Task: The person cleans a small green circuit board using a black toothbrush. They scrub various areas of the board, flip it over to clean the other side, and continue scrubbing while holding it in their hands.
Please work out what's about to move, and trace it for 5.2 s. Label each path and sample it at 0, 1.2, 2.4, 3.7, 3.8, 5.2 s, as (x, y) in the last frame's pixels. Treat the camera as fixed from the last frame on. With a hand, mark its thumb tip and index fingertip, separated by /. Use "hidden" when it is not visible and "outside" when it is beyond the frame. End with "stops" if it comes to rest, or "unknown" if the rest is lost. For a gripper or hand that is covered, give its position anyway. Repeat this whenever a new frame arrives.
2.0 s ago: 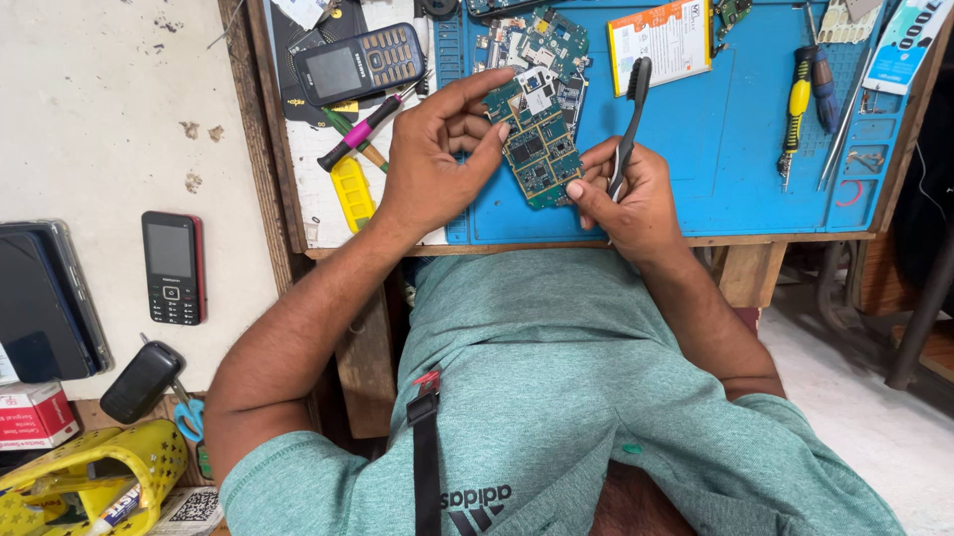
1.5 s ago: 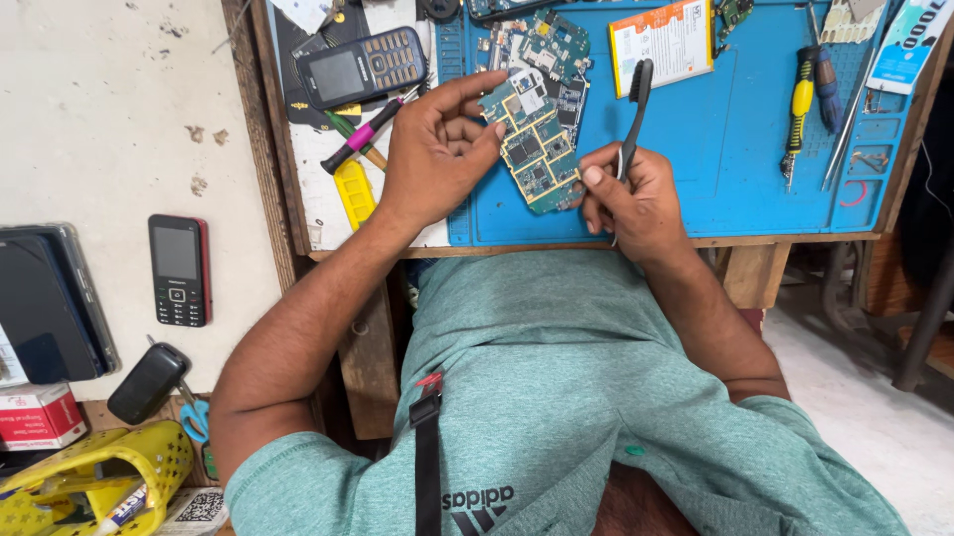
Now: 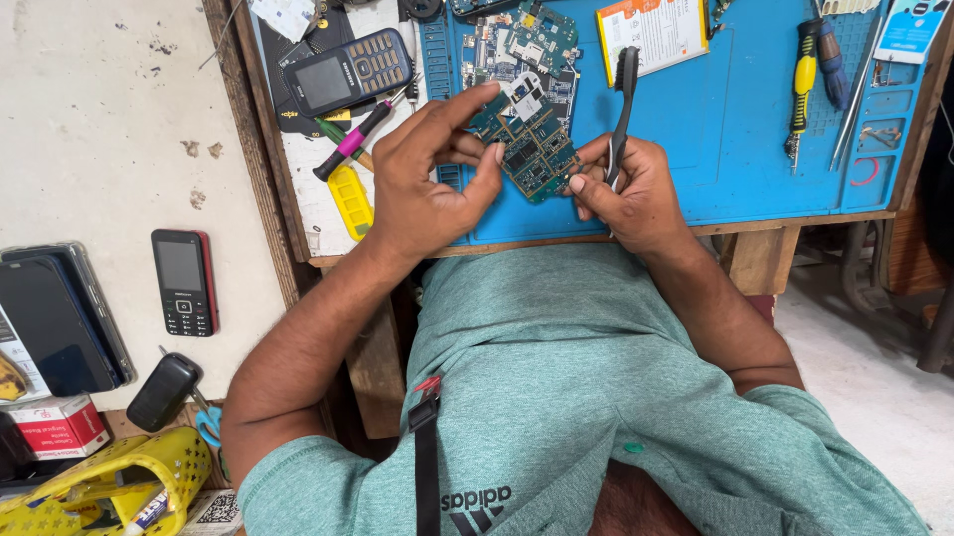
small green circuit board: (526, 137) (530, 142) (579, 190) (522, 137) (522, 137) (520, 129)
black toothbrush: (619, 134) (621, 131) (617, 129) (623, 126) (622, 126) (620, 114)
left hand: (498, 148)/(494, 81) (506, 155)/(501, 91) (548, 227)/(578, 204) (497, 145)/(486, 84) (497, 145)/(486, 84) (489, 135)/(475, 74)
right hand: (574, 178)/(576, 169) (574, 181)/(580, 170) (556, 190)/(571, 169) (575, 172)/(575, 167) stops

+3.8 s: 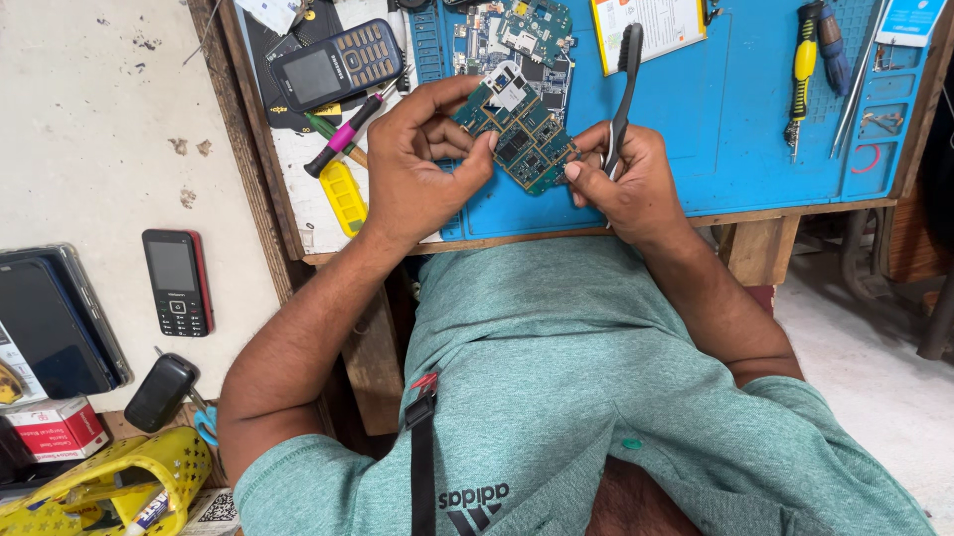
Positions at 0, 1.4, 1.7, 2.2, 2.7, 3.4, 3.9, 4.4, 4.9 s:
black toothbrush: (620, 118) (617, 105) (605, 103) (602, 121) (597, 119) (595, 126) (606, 126) (602, 114) (609, 96)
left hand: (492, 140)/(479, 78) (483, 130)/(468, 68) (478, 130)/(464, 67) (501, 186)/(491, 69) (498, 181)/(475, 75) (476, 135)/(465, 131) (510, 196)/(480, 45) (519, 193)/(524, 94) (519, 172)/(522, 75)
right hand: (570, 166)/(571, 160) (567, 165)/(572, 153) (557, 160)/(561, 147) (573, 161)/(564, 148) (571, 173)/(546, 131) (579, 145)/(556, 144) (575, 147)/(563, 143) (571, 146)/(568, 145) (581, 139)/(583, 131)

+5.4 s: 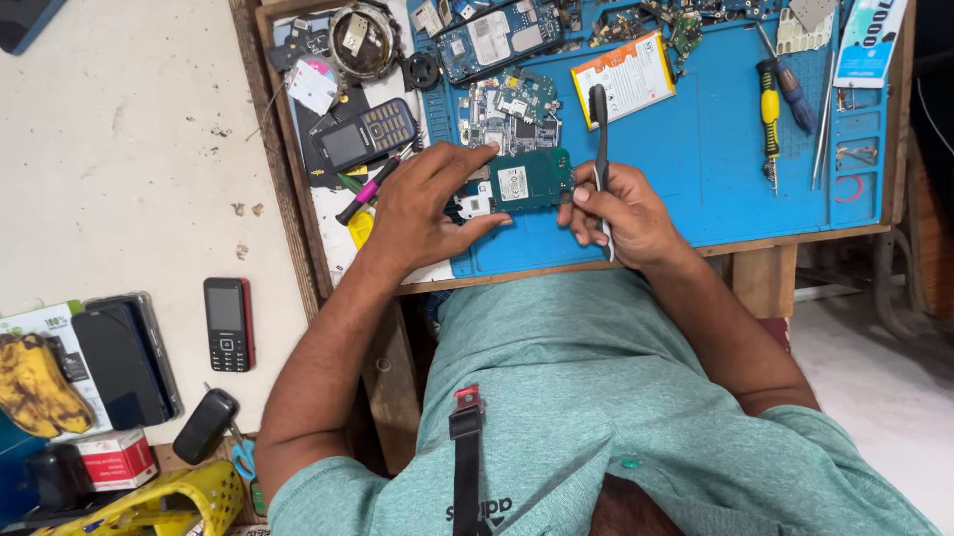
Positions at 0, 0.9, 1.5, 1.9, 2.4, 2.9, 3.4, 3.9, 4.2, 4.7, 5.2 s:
black toothbrush: (602, 164) (611, 158) (594, 168) (581, 172) (579, 173) (584, 165) (579, 173) (580, 170) (582, 170) (610, 166) (632, 138)
left hand: (507, 224)/(492, 148) (504, 224)/(495, 145) (480, 204)/(451, 102) (473, 186)/(464, 135) (467, 184)/(460, 140) (459, 177)/(462, 135) (452, 176)/(464, 141) (449, 174)/(465, 131) (465, 175)/(463, 132) (454, 192)/(465, 179) (471, 196)/(496, 179)
right hand: (582, 188)/(571, 188) (590, 177)/(578, 179) (563, 208)/(568, 203) (549, 213)/(555, 207) (554, 207)/(561, 211) (555, 202)/(560, 204) (553, 205)/(557, 207) (558, 202)/(557, 200) (559, 206)/(558, 201) (573, 200)/(569, 177) (581, 173)/(581, 156)

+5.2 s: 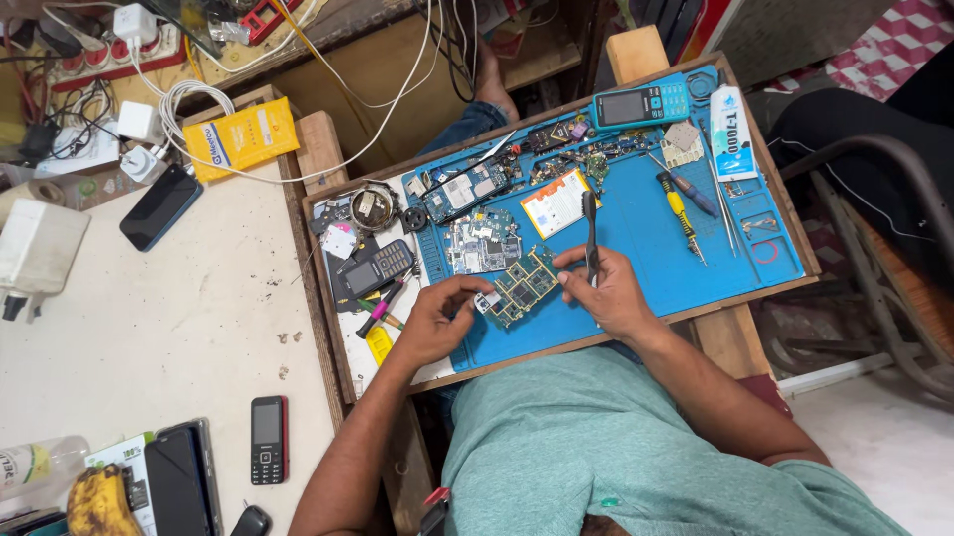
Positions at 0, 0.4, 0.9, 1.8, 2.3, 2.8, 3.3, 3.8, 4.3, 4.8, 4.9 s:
black toothbrush: (592, 246) (586, 250) (577, 255) (584, 247) (575, 257) (565, 256) (569, 246) (569, 248) (560, 257) stops
left hand: (472, 306)/(489, 290) (483, 305)/(482, 283) (486, 311)/(484, 290) (485, 301)/(489, 283) (481, 300)/(485, 283) (476, 302)/(487, 284) (481, 296)/(488, 278) (484, 297)/(491, 275) (483, 298)/(492, 274) (511, 336)/(501, 263) (511, 328)/(501, 260)
right hand: (558, 278)/(557, 265) (556, 284)/(559, 272) (551, 285)/(550, 271) (557, 276)/(557, 265) (555, 282)/(553, 268) (554, 284)/(550, 268) (558, 269)/(550, 254) (559, 279)/(551, 252) (546, 295)/(538, 243) stops

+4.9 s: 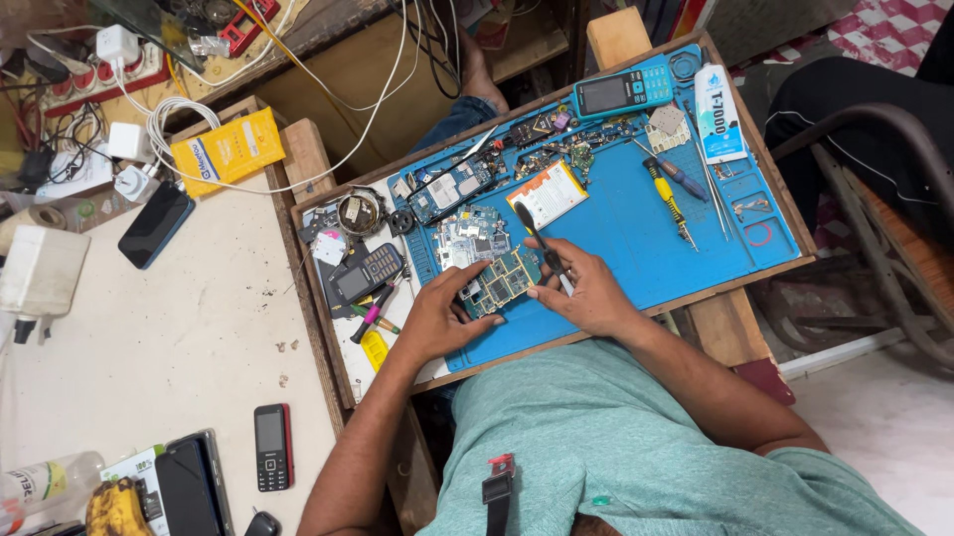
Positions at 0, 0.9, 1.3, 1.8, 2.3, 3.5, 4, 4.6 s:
black toothbrush: (546, 250) (552, 253) (566, 251) (556, 254) (560, 255) (566, 251) (573, 244) (573, 244)
left hand: (502, 326)/(489, 258) (489, 324)/(491, 264) (497, 327)/(494, 267) (500, 326)/(490, 263) (498, 326)/(492, 262) (482, 305)/(496, 277) (485, 292)/(496, 267) (483, 290)/(496, 266)
right hand: (529, 295)/(524, 240) (533, 306)/(534, 255) (535, 307)/(538, 256) (541, 292)/(537, 253) (543, 294)/(541, 255) (555, 281)/(551, 258) (557, 277)/(555, 243) (556, 278)/(553, 243)

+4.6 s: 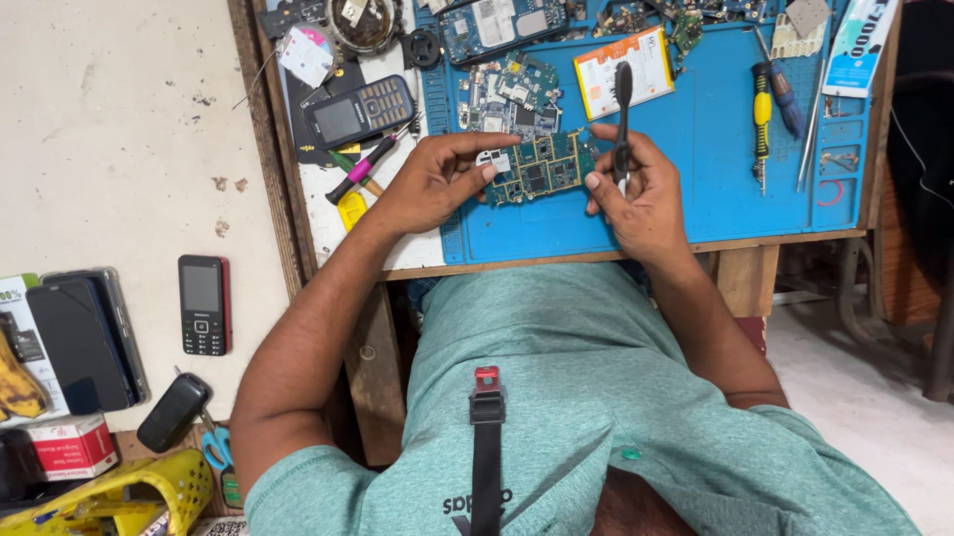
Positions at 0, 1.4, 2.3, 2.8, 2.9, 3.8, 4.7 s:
small green circuit board: (538, 167) (537, 172) (530, 176) (536, 172) (536, 168) (536, 170) (509, 140)
black toothbrush: (622, 137) (623, 139) (613, 149) (619, 144) (620, 139) (615, 152) (584, 124)
left hand: (497, 171)/(518, 142) (486, 169)/(507, 151) (486, 173)/(503, 153) (492, 179)/(502, 146) (494, 176)/(499, 143) (493, 171)/(501, 132) (451, 145)/(451, 107)
right hand: (587, 176)/(595, 130) (588, 180)/(598, 137) (580, 188)/(590, 136) (583, 183)/(593, 134) (583, 182)/(595, 134) (581, 185)/(584, 148) (575, 172)/(569, 125)

